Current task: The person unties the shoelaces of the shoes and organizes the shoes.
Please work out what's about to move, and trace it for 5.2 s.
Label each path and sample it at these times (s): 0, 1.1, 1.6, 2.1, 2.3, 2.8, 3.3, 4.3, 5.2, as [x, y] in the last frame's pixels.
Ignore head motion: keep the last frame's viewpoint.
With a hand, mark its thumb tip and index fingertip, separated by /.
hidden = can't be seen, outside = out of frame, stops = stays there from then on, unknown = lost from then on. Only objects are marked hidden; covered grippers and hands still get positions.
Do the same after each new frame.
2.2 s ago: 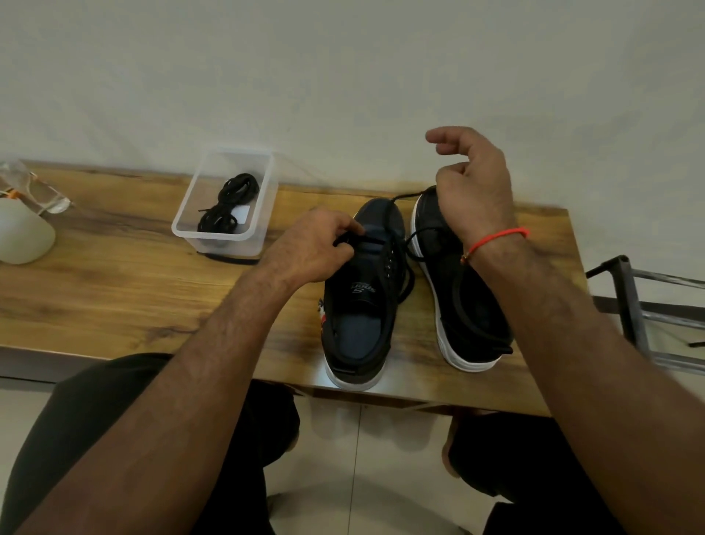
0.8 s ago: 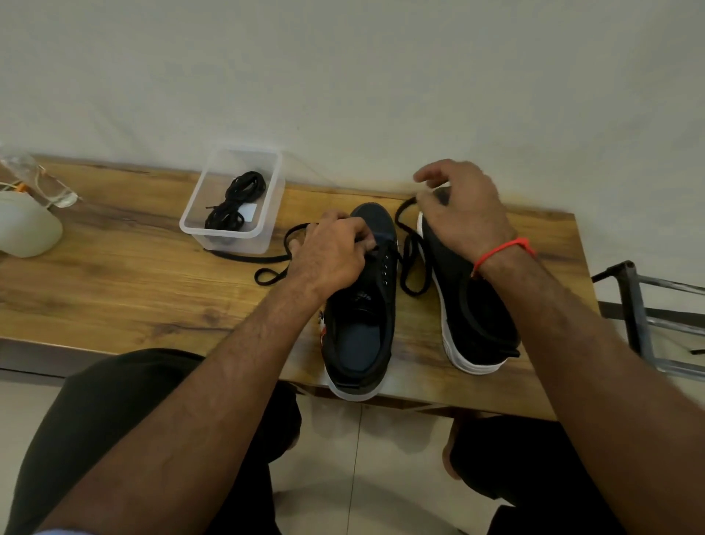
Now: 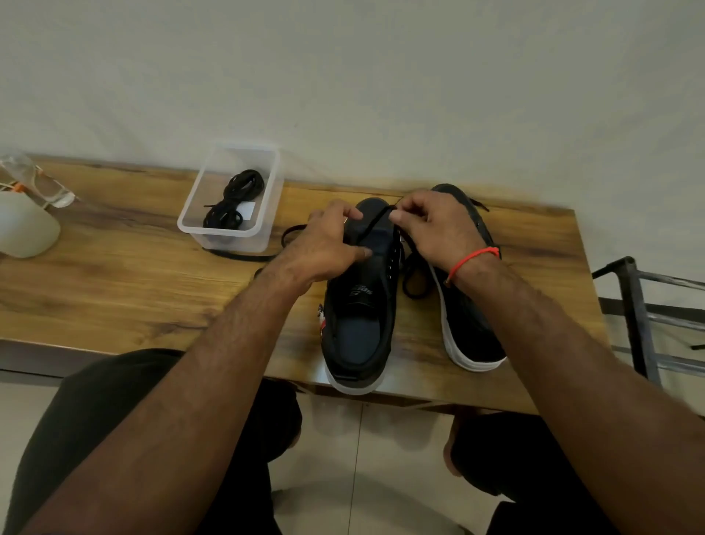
black sneaker with colorful side emblem: [360, 298] [360, 301] [362, 300] [361, 304] [363, 311] [364, 312] [364, 311] [360, 309] [354, 307]
long flat black shoelace: [384, 213] [395, 154] [351, 172] [338, 184] [343, 195] [356, 230] [382, 218] [375, 210] [389, 200]
left hand: [371, 252]/[363, 216] [374, 259]/[366, 208] [380, 179]/[379, 177] [341, 151]/[351, 151] [345, 163]/[353, 162] [349, 196]/[338, 165] [364, 225]/[364, 227] [375, 241]/[378, 229] [383, 224]/[383, 208]
right hand: [391, 213]/[394, 220] [403, 144]/[397, 154] [399, 225]/[382, 208] [376, 250]/[374, 247] [373, 261]/[383, 265] [368, 263]/[388, 267] [396, 228]/[389, 231] [380, 212]/[375, 213] [382, 210]/[389, 223]

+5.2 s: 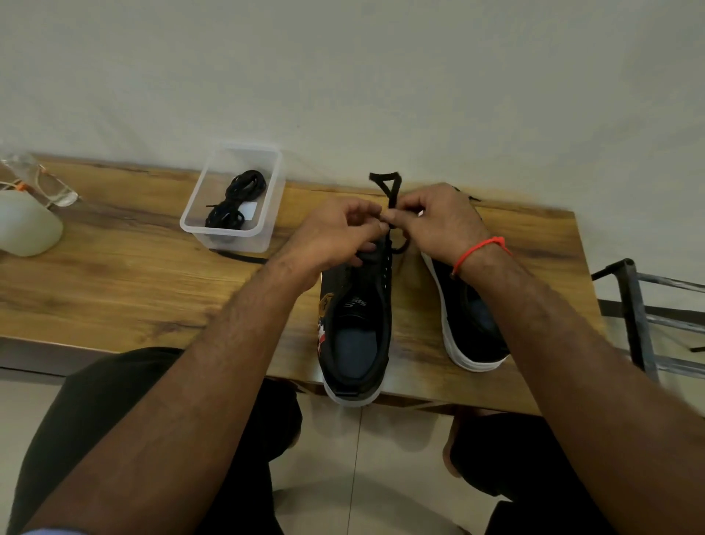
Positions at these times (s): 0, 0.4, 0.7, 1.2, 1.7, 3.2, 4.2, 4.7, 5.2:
black sneaker with colorful side emblem: [355, 307] [353, 306] [354, 300] [354, 300] [353, 301] [345, 289] [363, 299] stops
long flat black shoelace: [390, 201] [386, 180] [379, 178] [379, 178] [344, 175] [392, 195] [372, 206] [408, 183] [388, 210]
left hand: [384, 225]/[384, 209] [380, 208]/[379, 205] [375, 167]/[375, 165] [383, 196]/[389, 202] [337, 175]/[319, 149] [335, 233]/[347, 213] [365, 220]/[376, 214] [362, 238]/[369, 221] [371, 242]/[381, 227]
right hand: [383, 211]/[390, 224] [383, 173]/[379, 176] [378, 220]/[375, 218] [404, 199]/[382, 181] [380, 215]/[370, 206] [421, 176]/[417, 178] [380, 213]/[371, 216] [429, 160]/[414, 167] [387, 209]/[380, 206]

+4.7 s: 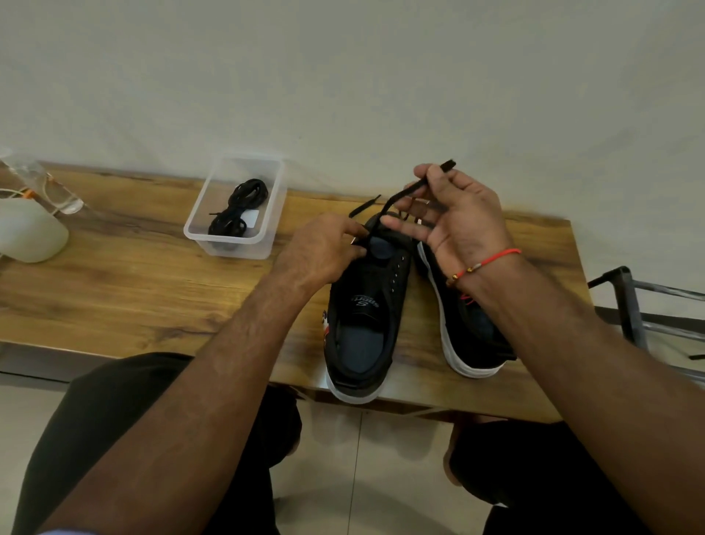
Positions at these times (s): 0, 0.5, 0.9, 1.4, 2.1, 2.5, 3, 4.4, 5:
black sneaker with colorful side emblem: [365, 306] [364, 307] [365, 307] [367, 311] [367, 310] [368, 311] [372, 318] stops
long flat black shoelace: [407, 193] [388, 219] [394, 201] [381, 217] [403, 202] [360, 210] [302, 132] [424, 180] [368, 186]
left hand: [362, 246]/[369, 229] [371, 249]/[380, 234] [381, 233]/[380, 237] [358, 254]/[358, 213] [364, 193]/[377, 223] [364, 203]/[369, 216] [220, 80]/[258, 75] [401, 191]/[421, 216] [370, 157]/[384, 122]
right hand: [428, 171]/[412, 177] [387, 218]/[380, 215] [394, 225]/[389, 205] [381, 227]/[375, 232] [395, 201]/[382, 197] [395, 225]/[383, 201] [399, 205]/[396, 221] [433, 177]/[411, 177] [372, 238]/[390, 256]

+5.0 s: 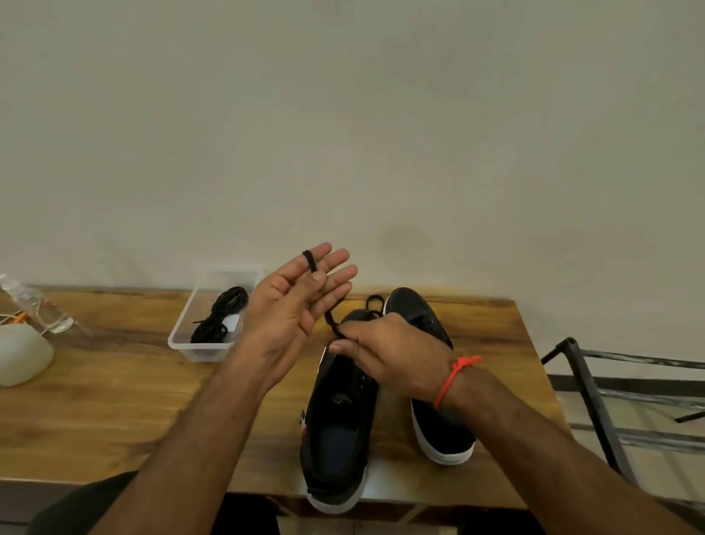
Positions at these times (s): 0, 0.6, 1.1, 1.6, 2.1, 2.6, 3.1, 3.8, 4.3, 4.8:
long flat black shoelace: [324, 298] [375, 329] [368, 309] [369, 291] [358, 318] [367, 335] [335, 298] [371, 332] [340, 310] [341, 300]
left hand: [324, 275]/[333, 249] [363, 339]/[397, 337] [372, 315]/[399, 338] [366, 315]/[395, 318] [347, 338]/[384, 315] [348, 354]/[393, 341] [339, 292]/[368, 276] [379, 344]/[413, 351] [343, 305]/[365, 310] [337, 279]/[362, 276]
right hand: [329, 341]/[347, 354] [385, 296]/[385, 300] [397, 271]/[395, 276] [412, 265]/[410, 274] [361, 312]/[364, 317] [371, 305]/[376, 310] [354, 321]/[355, 330] [374, 301]/[377, 309] [355, 311]/[353, 316] [362, 319]/[363, 334]

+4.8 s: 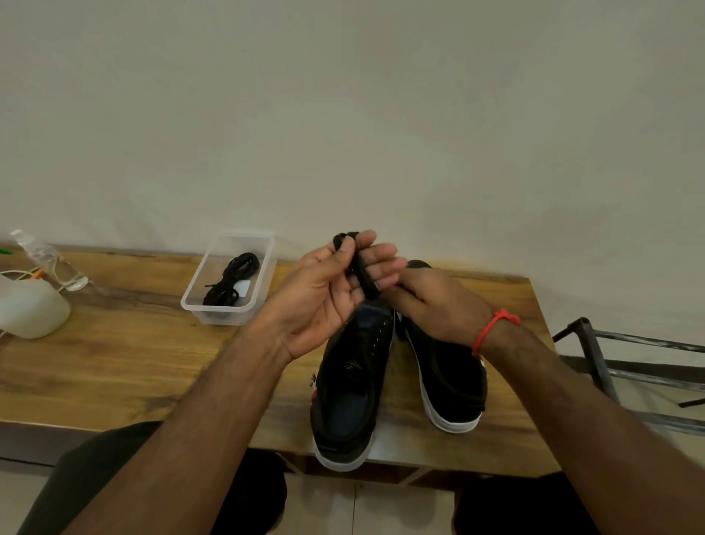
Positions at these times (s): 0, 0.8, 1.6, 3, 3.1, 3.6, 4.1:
long flat black shoelace: [357, 265] [380, 290] [380, 289] [355, 265] [374, 284] [371, 274] [370, 288]
left hand: [354, 243]/[380, 241] [384, 280]/[405, 303] [387, 271]/[400, 303] [359, 253]/[380, 271] [375, 263]/[394, 302] [375, 253]/[364, 298] [367, 279]/[360, 310]
right hand: [377, 286]/[378, 301] [397, 254]/[392, 257] [392, 261]/[385, 269] [367, 282]/[367, 288] [376, 273]/[378, 275] [379, 262]/[365, 236] [381, 293]/[352, 235]

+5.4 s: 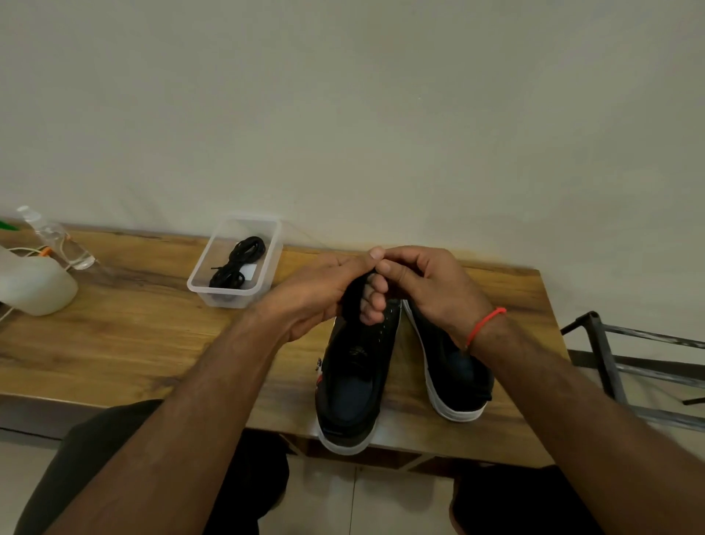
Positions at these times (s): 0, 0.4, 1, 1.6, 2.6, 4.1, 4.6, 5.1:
long flat black shoelace: [358, 289] [369, 271] [369, 263] [367, 279] [397, 264] [254, 246] [264, 244] [248, 230]
left hand: [383, 252]/[383, 289] [370, 234]/[352, 280] [364, 222]/[374, 261] [373, 235]/[381, 274] [374, 248]/[382, 261] [249, 224]/[246, 239] [256, 215]/[253, 228] [248, 219]/[229, 233]
right hand: [383, 264]/[370, 266] [381, 259]/[370, 257] [384, 247]/[362, 261] [383, 262]/[370, 276] [403, 247]/[389, 239] [377, 265]/[363, 255] [379, 266]/[365, 260] [379, 268]/[364, 264]

